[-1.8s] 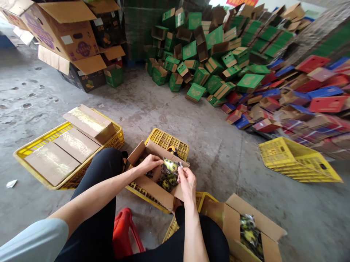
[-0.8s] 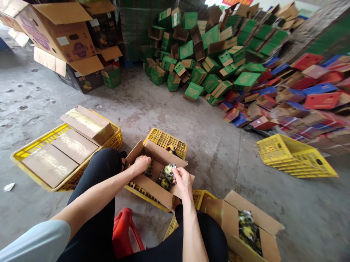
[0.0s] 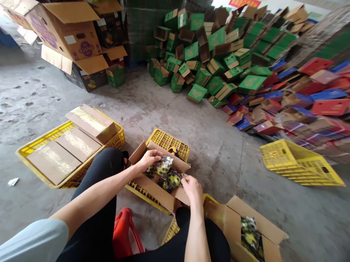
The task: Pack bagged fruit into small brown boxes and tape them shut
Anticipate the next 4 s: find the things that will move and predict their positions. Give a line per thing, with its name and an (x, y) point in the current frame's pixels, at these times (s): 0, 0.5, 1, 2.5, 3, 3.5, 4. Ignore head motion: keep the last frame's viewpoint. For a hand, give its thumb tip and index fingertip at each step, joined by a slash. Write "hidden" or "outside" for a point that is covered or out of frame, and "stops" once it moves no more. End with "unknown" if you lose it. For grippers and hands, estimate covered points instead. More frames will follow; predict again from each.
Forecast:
clear bag of green fruit: (163, 165) (167, 164) (169, 165) (170, 167) (171, 168) (171, 172) (172, 174)
left hand: (164, 158)/(163, 156) (165, 157)/(164, 154) (165, 159)/(167, 154) (169, 160)/(169, 160) (170, 161)/(168, 161) (165, 164)/(169, 156) (169, 166)/(169, 164)
right hand: (185, 178)/(183, 181) (169, 171)/(170, 165) (168, 172)/(171, 165) (174, 170)/(174, 162) (180, 169)/(179, 163) (178, 170)/(179, 165) (181, 170)/(181, 168)

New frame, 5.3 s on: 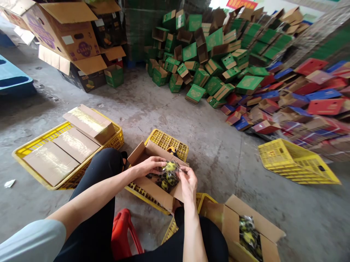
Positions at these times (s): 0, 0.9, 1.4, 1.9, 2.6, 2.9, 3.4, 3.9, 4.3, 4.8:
clear bag of green fruit: (171, 173) (170, 172) (169, 173) (169, 174) (168, 179) (168, 179) (168, 179) (166, 180) (165, 182) hidden
clear bag of green fruit: hidden hidden hidden hidden hidden hidden (156, 173) (159, 163) (168, 160) (169, 172)
left hand: (168, 163)/(168, 162) (166, 167)/(167, 158) (165, 169)/(167, 160) (164, 160)/(164, 157) (154, 167)/(158, 164) (154, 166)/(155, 160) (157, 165)/(157, 166) (158, 157)/(157, 159) (162, 152)/(159, 156) (166, 159)/(167, 157)
right hand: (180, 169)/(179, 167) (178, 172)/(177, 168) (177, 170)/(177, 170) (180, 169)/(180, 171) (178, 175)/(178, 177) (177, 175)/(177, 177) (177, 176)/(174, 175) (175, 175)/(170, 172) (169, 171)/(169, 164) (175, 169)/(175, 166)

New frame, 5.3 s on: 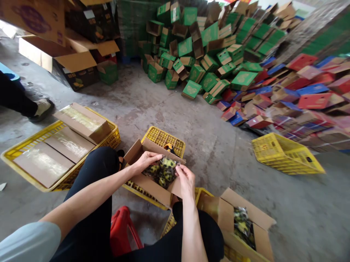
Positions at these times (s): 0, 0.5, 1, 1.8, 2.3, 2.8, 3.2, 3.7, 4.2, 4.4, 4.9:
left hand: (163, 156)/(164, 158) (162, 153)/(162, 158) (163, 154)/(162, 161) (164, 157)/(163, 160) (162, 156)/(162, 155) (164, 167)/(166, 153) (166, 167)/(166, 159) (166, 167)/(165, 160) (165, 169)/(166, 160) (165, 170)/(167, 160) (161, 163)/(162, 157)
right hand: (176, 165)/(176, 164) (175, 165)/(176, 162) (177, 164)/(178, 165) (179, 163)/(180, 165) (176, 166)/(176, 167) (176, 165)/(177, 161) (175, 165)/(176, 164) (173, 164)/(173, 161) (177, 162)/(168, 162) (171, 166)/(169, 161) (173, 173)/(172, 163)

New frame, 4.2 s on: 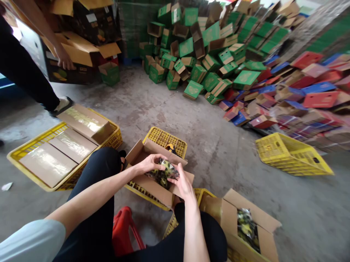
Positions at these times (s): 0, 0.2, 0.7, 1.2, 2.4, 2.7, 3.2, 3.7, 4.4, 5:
clear bag of green fruit: (170, 171) (166, 170) (170, 172) (172, 173) (167, 175) (166, 176) (165, 178) hidden hidden hidden
clear bag of green fruit: hidden hidden hidden hidden (155, 170) (156, 165) (168, 165) (168, 167) stops
left hand: (167, 169)/(167, 161) (166, 170)/(168, 161) (162, 164)/(163, 157) (156, 174)/(162, 173) (146, 167)/(151, 158) (154, 162)/(159, 153) (166, 164)/(169, 156) (166, 158)/(166, 161) (165, 158)/(166, 162) (164, 154)/(161, 163)
right hand: (178, 163)/(170, 162) (172, 167)/(170, 162) (174, 173)/(174, 163) (180, 173)/(178, 165) (164, 174)/(162, 172) (172, 167)/(172, 164) (175, 164)/(174, 163) (177, 164)/(176, 162) (177, 164)/(176, 165) (179, 165)/(177, 166)

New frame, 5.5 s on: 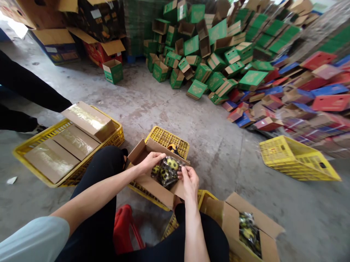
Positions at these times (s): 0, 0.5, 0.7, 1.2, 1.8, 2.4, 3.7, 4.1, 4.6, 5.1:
left hand: (167, 155)/(165, 163) (168, 156)/(166, 159) (168, 159)/(165, 157) (170, 164)/(169, 148) (170, 167)/(172, 161) (170, 165)/(171, 159) (167, 162)/(167, 151) (170, 164)/(171, 160) (169, 164)/(170, 164) (170, 164)/(173, 163)

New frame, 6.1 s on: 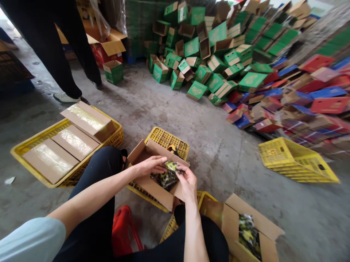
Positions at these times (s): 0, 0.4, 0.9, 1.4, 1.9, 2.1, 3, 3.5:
clear bag of green fruit: (172, 167) (171, 169) (169, 169) (162, 166) (162, 175) (163, 175) hidden hidden
left hand: (168, 160)/(169, 160) (167, 162)/(166, 157) (166, 161)/(164, 154) (164, 163)/(164, 155) (145, 162)/(151, 158) (146, 163)/(147, 164) (159, 164)/(157, 167) (164, 165)/(165, 156)
right hand: (176, 170)/(177, 167) (180, 168)/(181, 160) (176, 168)/(176, 167) (167, 170)/(164, 167) (168, 176)/(166, 171) (168, 179)/(166, 172) (171, 175)/(167, 172) (170, 168)/(170, 164)

